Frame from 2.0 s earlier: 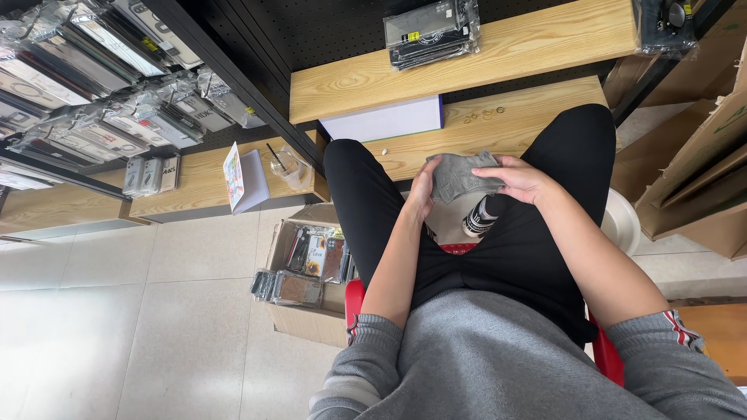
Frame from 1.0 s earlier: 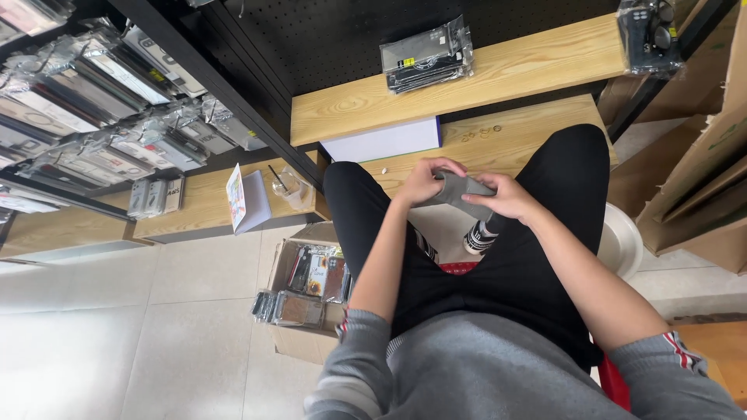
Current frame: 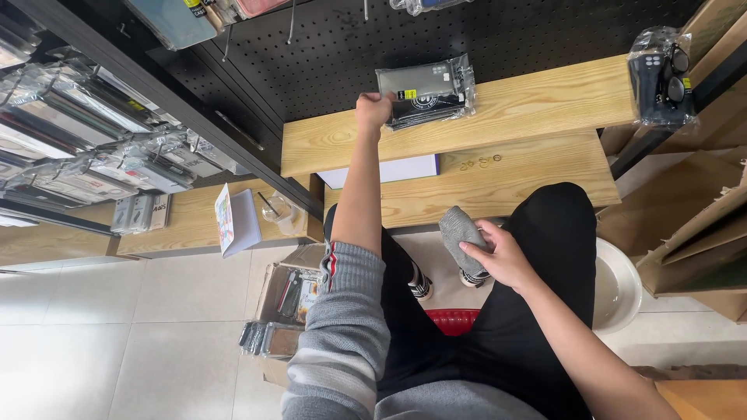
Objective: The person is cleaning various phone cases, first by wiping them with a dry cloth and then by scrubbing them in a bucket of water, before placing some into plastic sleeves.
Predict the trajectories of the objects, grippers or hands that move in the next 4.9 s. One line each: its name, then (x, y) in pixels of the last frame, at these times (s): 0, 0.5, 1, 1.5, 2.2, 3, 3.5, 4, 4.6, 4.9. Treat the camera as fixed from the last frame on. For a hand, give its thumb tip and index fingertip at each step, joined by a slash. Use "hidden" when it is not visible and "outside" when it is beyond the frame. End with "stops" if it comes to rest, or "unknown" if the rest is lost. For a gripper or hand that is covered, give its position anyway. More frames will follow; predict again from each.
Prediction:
gray cleaning cloth: (462, 237) (475, 230) (478, 230) (453, 248) (454, 249) (456, 245) (458, 236) (444, 253) (431, 266) (455, 241)
gray phone case in plastic sleeve: (423, 83) (432, 112) (447, 229) (440, 245) (440, 254) (441, 254) (454, 264) (440, 256) (414, 245) (438, 255)
left hand: (393, 95)/(381, 101) (406, 142)/(392, 126) (454, 256)/(436, 236) (443, 267)/(436, 236) (440, 280)/(434, 234) (429, 259)/(442, 242) (436, 250)/(460, 262) (414, 248)/(438, 243) (407, 244)/(412, 235) (433, 254)/(426, 237)
right hand: (459, 248)/(461, 230) (471, 227)/(479, 216) (466, 232)/(475, 219) (454, 253)/(451, 246) (455, 256)/(451, 246) (459, 253)/(451, 244) (461, 247)/(454, 235) (444, 260)/(437, 251) (440, 274)/(432, 265) (460, 251)/(451, 240)

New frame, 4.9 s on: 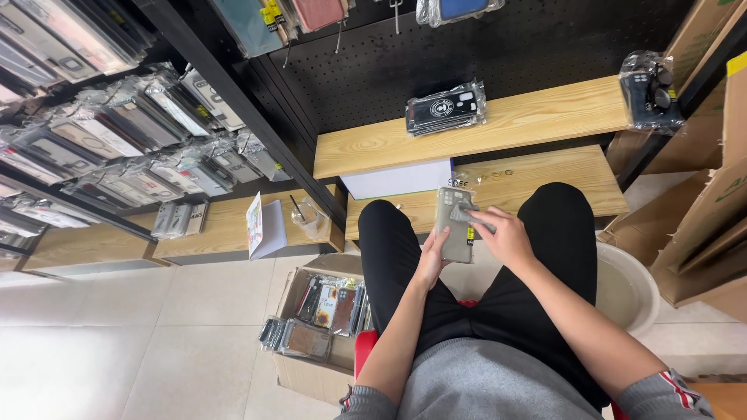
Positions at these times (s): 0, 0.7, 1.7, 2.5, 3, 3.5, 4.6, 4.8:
gray cleaning cloth: (469, 216) (471, 224) (474, 213) (462, 226) (445, 247) (463, 225) (459, 237) (461, 228)
gray phone case in plastic sleeve: (454, 224) (462, 230) (453, 225) (459, 234) (442, 223) (460, 235) (438, 212) (440, 214)
left hand: (450, 224)/(443, 217) (475, 253)/(461, 217) (458, 243)/(451, 221) (430, 221)/(458, 223) (409, 223)/(434, 225) (436, 223)/(459, 225) (434, 222)/(432, 214) (435, 222)/(435, 215)
right hand: (474, 224)/(466, 215) (466, 224)/(463, 216) (470, 219)/(474, 211) (465, 230)/(459, 223) (449, 252)/(441, 247) (462, 230)/(458, 222) (463, 240)/(454, 233) (463, 234)/(459, 226)

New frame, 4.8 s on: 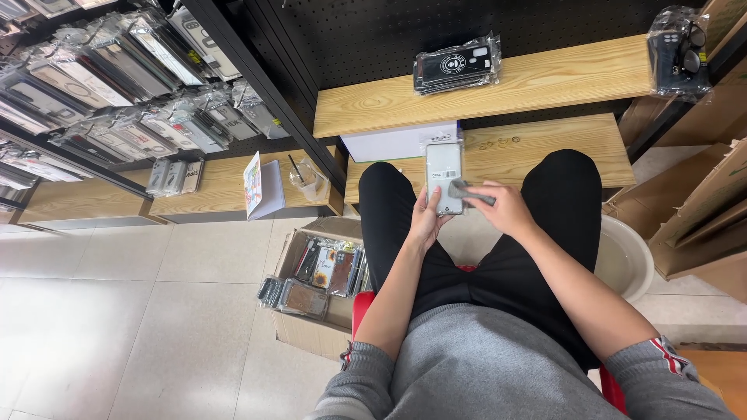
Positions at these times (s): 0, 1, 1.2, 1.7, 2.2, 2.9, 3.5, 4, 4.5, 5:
gray cleaning cloth: (467, 192) (490, 170) (496, 166) (466, 195) (464, 199) (475, 187) (486, 175) (479, 179) (486, 176) (471, 190)
gray phone case in plastic sleeve: (445, 177) (483, 207) (481, 202) (464, 189) (447, 179) (455, 183) (469, 192) (467, 195) (462, 188) (444, 182)
left hand: (439, 186)/(440, 179) (485, 229)/(478, 196) (484, 227)/(476, 196) (471, 215)/(461, 193) (461, 202)/(448, 186) (452, 205)/(454, 184) (464, 223)/(465, 191) (467, 223)/(465, 193) (435, 179)/(460, 178) (454, 192)/(442, 178)
right hand: (469, 199)/(464, 190) (486, 179)/(486, 169) (491, 172)/(495, 165) (470, 203)/(461, 195) (461, 203)/(456, 194) (472, 193)/(470, 184) (484, 181)/(481, 172) (474, 185)/(474, 177) (482, 181)/(479, 171) (469, 197)/(463, 188)

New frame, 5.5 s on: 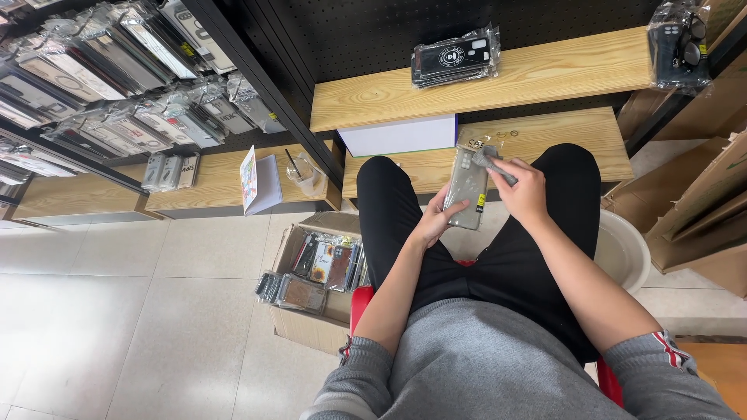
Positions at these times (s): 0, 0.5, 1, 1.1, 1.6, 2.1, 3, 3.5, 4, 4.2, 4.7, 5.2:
gray cleaning cloth: (491, 163) (488, 170) (478, 177) (491, 168) (448, 211) (466, 188) (472, 186) (455, 201) (461, 192) (456, 193) (490, 175) (463, 188)
gray phone case in plastic sleeve: (467, 188) (465, 188) (464, 193) (471, 196) (437, 182) (450, 185) (440, 178) (455, 184) (457, 190) (458, 188) (458, 186) (461, 195)
left hand: (471, 202)/(461, 176) (466, 206)/(456, 174) (475, 207)/(465, 174) (478, 206)/(471, 176) (412, 172)/(430, 168) (442, 181)/(437, 171) (428, 179)/(433, 174) (429, 175)/(448, 173) (433, 183)/(455, 185) (437, 176)/(452, 183) (436, 178)/(457, 171) (442, 182)/(456, 180)
right hand: (491, 172)/(489, 161) (486, 177)/(485, 168) (475, 182)/(472, 173) (488, 175)/(487, 165) (449, 216)/(441, 210) (468, 193)/(461, 183) (468, 191)/(468, 181) (456, 205)/(448, 199) (464, 196)/(452, 187) (461, 199)/(450, 191) (482, 174)/(484, 165) (463, 192)/(458, 185)

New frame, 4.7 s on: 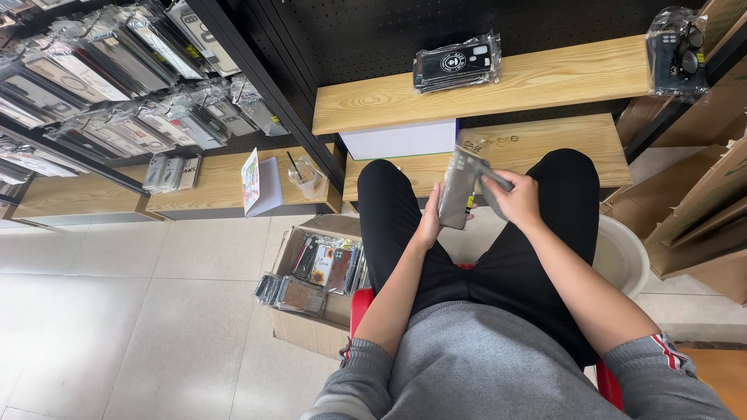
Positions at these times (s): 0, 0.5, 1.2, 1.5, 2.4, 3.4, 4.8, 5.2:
gray cleaning cloth: (491, 180) (464, 192) (475, 184) (462, 195) (451, 205) (476, 183) (475, 169) (475, 173)
gray phone case in plastic sleeve: (459, 190) (462, 199) (458, 205) (456, 203) (442, 186) (371, 88) (371, 105) (371, 105)
left hand: (438, 181)/(459, 175) (444, 186)/(457, 184) (456, 193)/(467, 198) (449, 194)/(460, 197) (434, 191)/(435, 184) (373, 109)/(369, 95) (445, 96)/(443, 57) (472, 93)/(451, 74)
right hand: (483, 178)/(485, 169) (465, 196)/(459, 188) (471, 189)/(468, 181) (460, 200)/(455, 192) (452, 208)/(445, 203) (469, 185)/(469, 179) (469, 169)/(466, 167) (468, 175)/(471, 172)

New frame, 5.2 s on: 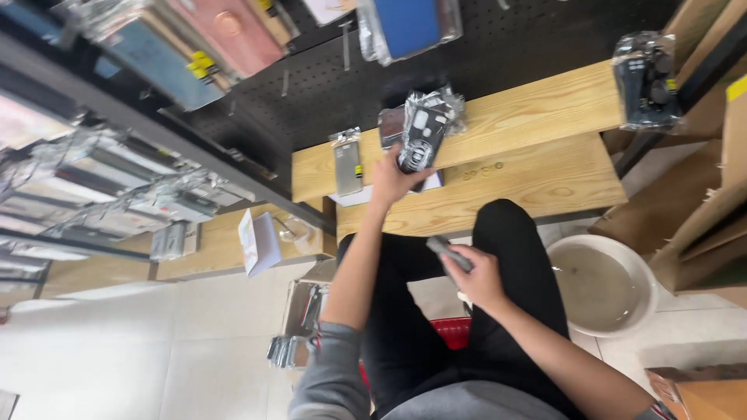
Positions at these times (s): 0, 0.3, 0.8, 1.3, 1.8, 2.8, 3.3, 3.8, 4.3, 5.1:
gray cleaning cloth: (448, 253) (448, 262) (436, 257) (446, 265) (428, 277) (439, 259) (424, 287) (433, 275) (442, 267) (434, 275)
black phone case with round white logo: (421, 142) (405, 192) (408, 215) (426, 214) (415, 237) (432, 263) (416, 257) (426, 260) (431, 266) (436, 267)
left hand: (433, 172)/(410, 152) (419, 195)/(406, 184) (412, 218)/(404, 206) (428, 218)/(423, 205) (404, 241)/(404, 231) (416, 257)/(438, 258) (400, 255)/(424, 251) (408, 257)/(430, 254) (412, 259)/(436, 259) (407, 259)/(439, 255)
right hand: (442, 257)/(444, 251) (442, 264)/(440, 260) (432, 259)/(431, 257) (438, 265)/(441, 260) (421, 279)/(422, 273) (441, 262)/(434, 255) (427, 290)/(419, 283) (435, 280)/(429, 273) (438, 269)/(435, 261) (433, 277)/(427, 269)

